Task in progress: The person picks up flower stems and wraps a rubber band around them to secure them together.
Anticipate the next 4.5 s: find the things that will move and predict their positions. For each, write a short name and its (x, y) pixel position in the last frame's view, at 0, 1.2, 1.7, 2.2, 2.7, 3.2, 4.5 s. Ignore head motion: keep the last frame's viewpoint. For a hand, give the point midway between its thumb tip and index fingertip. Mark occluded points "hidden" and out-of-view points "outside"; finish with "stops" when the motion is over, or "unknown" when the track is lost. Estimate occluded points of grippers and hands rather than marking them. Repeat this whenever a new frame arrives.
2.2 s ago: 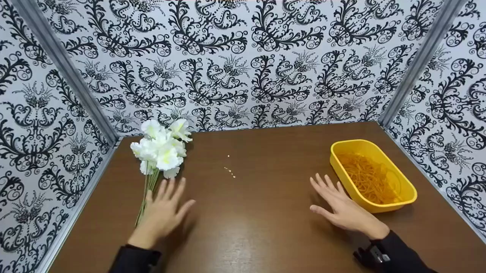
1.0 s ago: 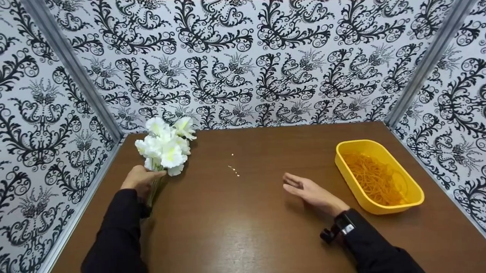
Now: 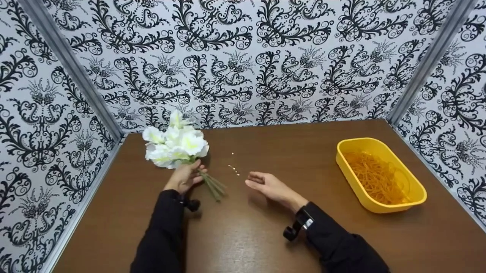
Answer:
bunch of white flowers with green stems: (181, 149) (195, 153) (199, 147) (200, 145) (188, 147) (196, 148) (201, 143)
left hand: (203, 165) (221, 161) (221, 159) (220, 156) (213, 159) (217, 162) (227, 162)
right hand: (249, 180) (235, 183) (233, 186) (232, 183) (231, 189) (238, 198) (364, 161)

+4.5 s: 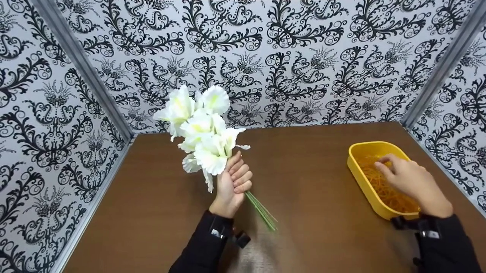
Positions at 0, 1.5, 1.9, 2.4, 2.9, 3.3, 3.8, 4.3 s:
yellow-orange rubber band: hidden hidden hidden (391, 162) (343, 183) (320, 191) (301, 204) (295, 206)
left hand: (236, 165) (237, 166) (236, 165) (232, 165) (234, 156) stops
right hand: (378, 166) (387, 170) (393, 164) (389, 164) (355, 176) (326, 183) (306, 200) (297, 199)

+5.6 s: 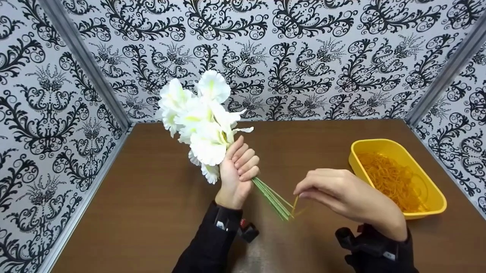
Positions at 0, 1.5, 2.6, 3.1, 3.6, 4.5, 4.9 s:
bunch of white flowers with green stems: (209, 136) (212, 137) (210, 142) (193, 149) (179, 149) (186, 143) (196, 142)
yellow-orange rubber band: (296, 207) (284, 198) (279, 177) (260, 180) (254, 186) (267, 189) (279, 177)
left hand: (239, 151) (242, 152) (241, 154) (224, 152) (212, 150) (222, 151) (231, 152)
right hand: (300, 197) (285, 188) (277, 160) (254, 179) (259, 207) (275, 198) (290, 163)

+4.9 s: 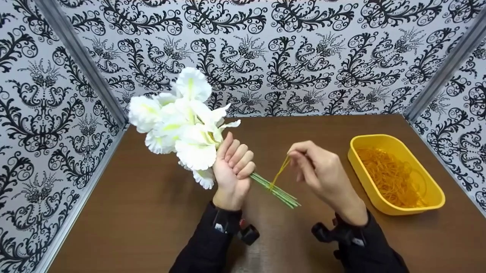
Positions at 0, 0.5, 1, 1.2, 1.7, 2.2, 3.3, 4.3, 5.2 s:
bunch of white flowers with green stems: (194, 139) (202, 140) (186, 141) (179, 142) (163, 142) (158, 145) (191, 135) (167, 149) (151, 152)
yellow-orange rubber band: (279, 174) (275, 179) (262, 183) (256, 180) (242, 176) (242, 181) (273, 181) (256, 177) (253, 180)
left hand: (230, 148) (237, 152) (222, 149) (215, 147) (199, 145) (196, 147) (230, 150) (205, 152) (200, 155)
right hand: (290, 159) (275, 157) (254, 180) (247, 185) (240, 200) (245, 205) (284, 159) (250, 185) (258, 196)

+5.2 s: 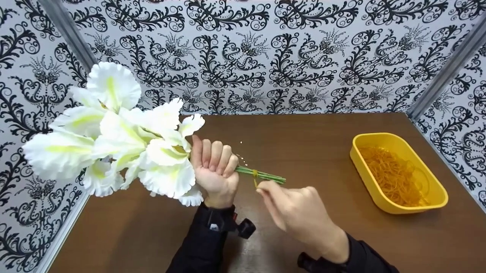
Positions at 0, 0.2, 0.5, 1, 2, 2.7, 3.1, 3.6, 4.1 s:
bunch of white flowers with green stems: (153, 149) (156, 148) (161, 147) (160, 146) (162, 143) (172, 138) (177, 136) (188, 135) (185, 136)
yellow-orange rubber band: (255, 177) (258, 177) (265, 179) (268, 182) (267, 180) (267, 183) (266, 186) (267, 188) (262, 186)
left hand: (202, 153) (205, 154) (209, 154) (207, 154) (206, 148) (212, 146) (217, 147) (226, 148) (222, 146)
right hand: (261, 194) (267, 188) (281, 187) (293, 194) (299, 192) (295, 191) (286, 191) (269, 185) (269, 187)

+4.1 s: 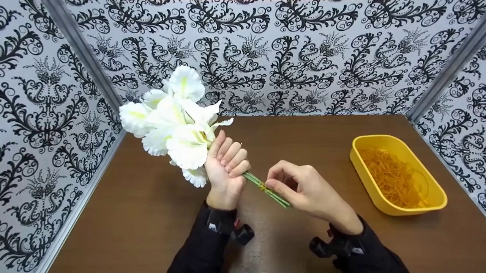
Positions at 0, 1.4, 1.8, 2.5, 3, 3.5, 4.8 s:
bunch of white flowers with green stems: (186, 136) (194, 133) (206, 131) (227, 106) (259, 98) (280, 120) (276, 149)
yellow-orange rubber band: (263, 187) (266, 189) (270, 194) (270, 183) (276, 187) (282, 191) (282, 201)
left hand: (222, 146) (230, 148) (240, 149) (262, 142) (275, 154) (284, 167) (283, 182)
right hand: (269, 187) (264, 195) (267, 201) (268, 192) (274, 190) (283, 196) (287, 207)

